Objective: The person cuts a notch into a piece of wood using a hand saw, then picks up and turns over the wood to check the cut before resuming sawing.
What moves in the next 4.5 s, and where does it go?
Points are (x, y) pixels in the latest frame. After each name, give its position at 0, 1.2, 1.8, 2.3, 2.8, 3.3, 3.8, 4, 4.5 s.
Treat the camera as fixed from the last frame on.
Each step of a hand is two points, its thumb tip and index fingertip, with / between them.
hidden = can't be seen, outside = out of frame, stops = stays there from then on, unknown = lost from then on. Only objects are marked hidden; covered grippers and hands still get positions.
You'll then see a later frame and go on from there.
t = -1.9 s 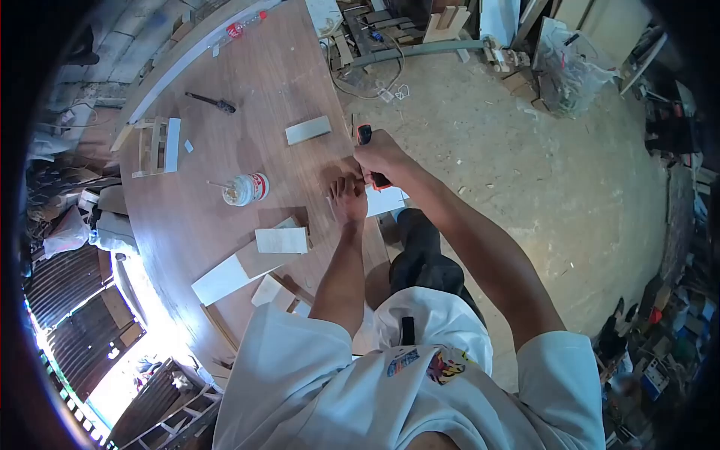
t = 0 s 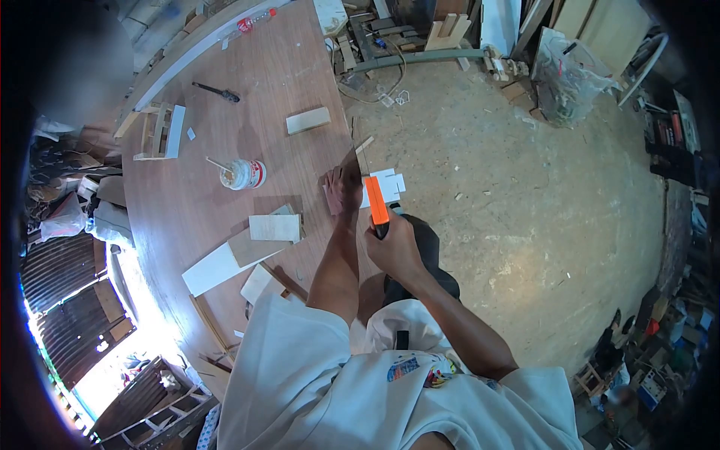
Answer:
hand saw with orange and black handle: (374, 189) (371, 177) (375, 174) (370, 176) (375, 163) (367, 160) (377, 180) (376, 172) (379, 173)
white notched wood piece: (379, 188) hidden (372, 190) (387, 185) (376, 192) (399, 181) (373, 189) stops
right hand: (373, 228)/(379, 226) (368, 217)/(374, 213) (371, 210)/(377, 209) (367, 211)/(372, 208) (362, 143)/(362, 147) (359, 183)/(360, 179) (374, 218)/(381, 212) (373, 206)/(380, 201) (379, 211)/(384, 208)

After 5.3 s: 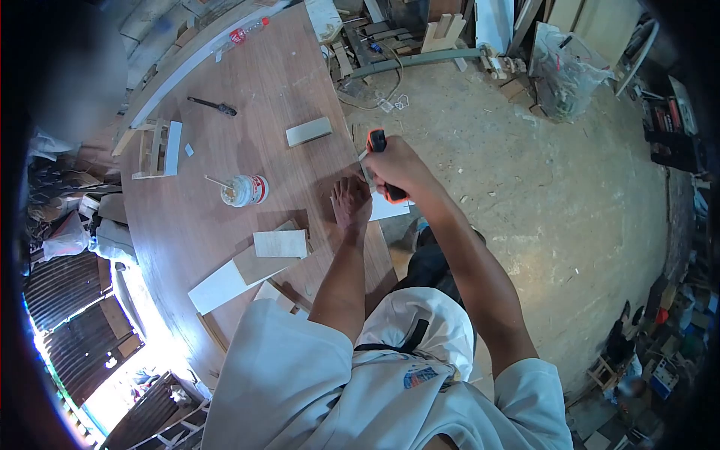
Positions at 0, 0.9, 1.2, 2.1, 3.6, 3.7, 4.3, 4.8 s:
hand saw with orange and black handle: (380, 174) (386, 192) (386, 193) (391, 192) (381, 184) (383, 186) (382, 175) (392, 196)
right hand: (368, 163)/(375, 167) (387, 237)/(394, 236) (386, 233)/(392, 229) (393, 236)/(399, 233) (383, 224)/(389, 223) (384, 225)/(390, 223) (370, 165)/(378, 164) (394, 238)/(397, 237)

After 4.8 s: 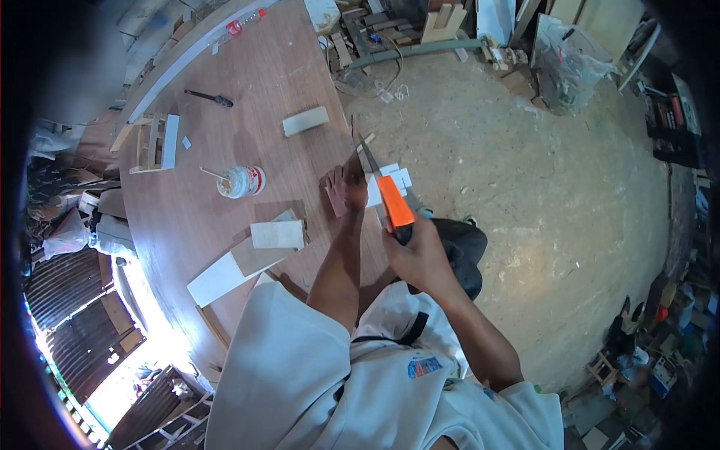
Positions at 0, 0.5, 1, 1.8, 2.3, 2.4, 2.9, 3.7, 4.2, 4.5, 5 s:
hand saw with orange and black handle: (387, 186) (380, 169) (393, 179) (383, 166) (383, 166) (381, 164) (378, 164) (384, 172) (384, 169) (386, 175) (394, 185)
white notched wood piece: (378, 188) (374, 188) (379, 188) (376, 189) (376, 189) (375, 188) (374, 189) (376, 190) (374, 192) (394, 180) (389, 181)
right hand: (389, 228)/(392, 227) (382, 205)/(386, 204) (398, 230)/(400, 224) (386, 204)/(390, 199) (384, 203)/(389, 202) (381, 200)/(387, 198) (379, 202)/(384, 201) (384, 213)/(391, 212) (386, 211)/(394, 212) (388, 220)/(395, 219) (396, 232)/(404, 230)

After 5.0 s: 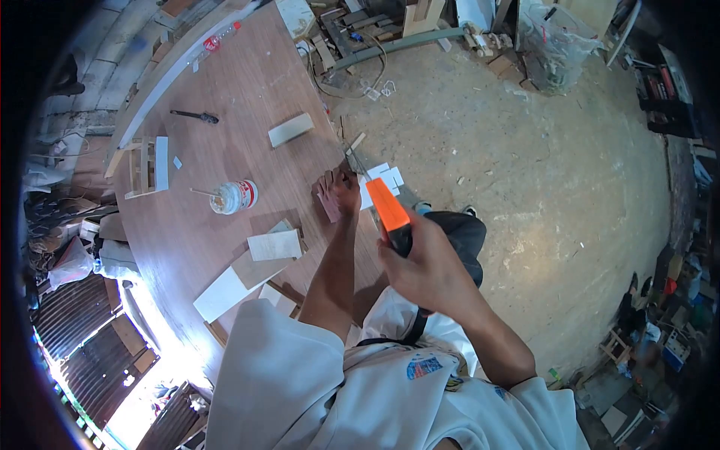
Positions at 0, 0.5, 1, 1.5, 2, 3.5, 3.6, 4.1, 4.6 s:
hand saw with orange and black handle: (378, 190) (367, 175) (366, 139) (372, 152) (367, 158) (373, 178) (379, 191) (374, 181) (377, 194)
white notched wood piece: (380, 181) (383, 177) (371, 186) (374, 190) (373, 191) (370, 193) (371, 192) (383, 184) (382, 183)
right hand: (384, 237)/(393, 235) (373, 213)/(381, 211) (336, 117)/(347, 117) (347, 130)/(350, 129) (352, 141)/(352, 147) (377, 219)/(381, 216) (381, 228)/(386, 226) (374, 222)/(379, 219) (379, 240)/(384, 238)

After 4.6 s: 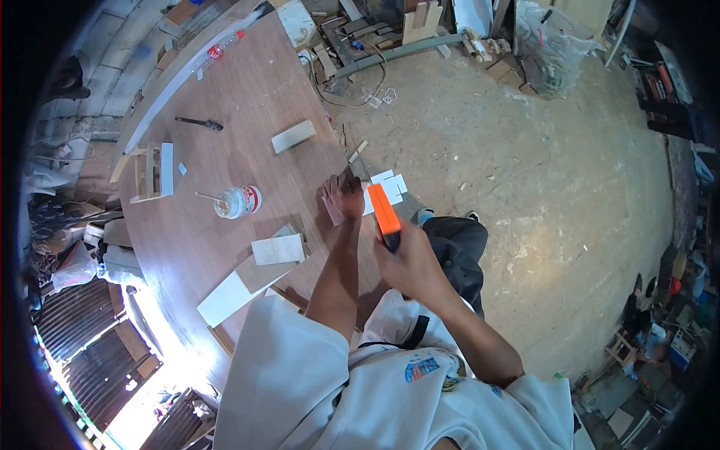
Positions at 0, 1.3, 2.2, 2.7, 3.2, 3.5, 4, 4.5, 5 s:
hand saw with orange and black handle: (377, 195) (392, 195) (398, 202) (390, 192) (448, 175) (494, 210) (488, 210) (432, 202) (394, 213)
white notched wood piece: (384, 188) (376, 195) (377, 194) (374, 194) (380, 193) (377, 197) (377, 197) (375, 199) (371, 199)
right hand: (379, 239)/(385, 238) (395, 244)/(398, 238) (404, 251)/(405, 244) (393, 233)/(396, 228) (449, 224)/(452, 221) (491, 237)/(494, 239) (483, 238)/(488, 238) (427, 261)/(430, 240) (402, 272)/(408, 255)

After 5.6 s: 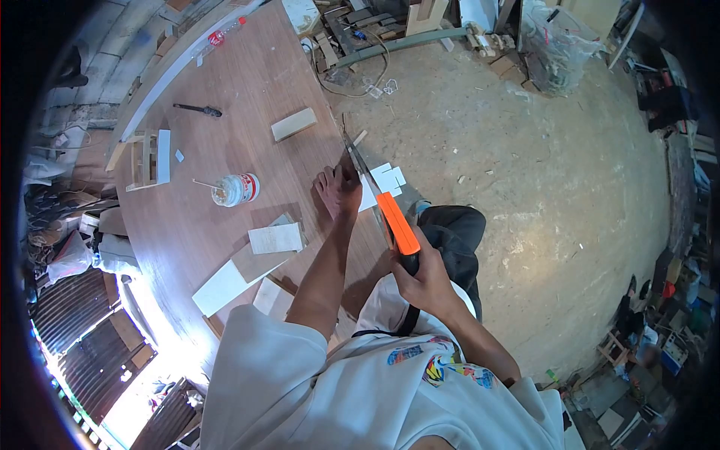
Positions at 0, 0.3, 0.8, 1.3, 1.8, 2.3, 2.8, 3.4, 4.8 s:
hand saw with orange and black handle: (386, 202) (385, 199) (372, 183) (369, 180) (368, 182) (369, 184) (371, 162) (347, 157) (369, 163)
right hand: (395, 260)/(398, 243) (391, 259)/(395, 239) (379, 243)/(381, 228) (375, 230)/(376, 211) (373, 228)/(376, 216) (375, 235)/(376, 221) (362, 162)/(365, 158) (341, 153)/(340, 155) (371, 195)/(373, 187)

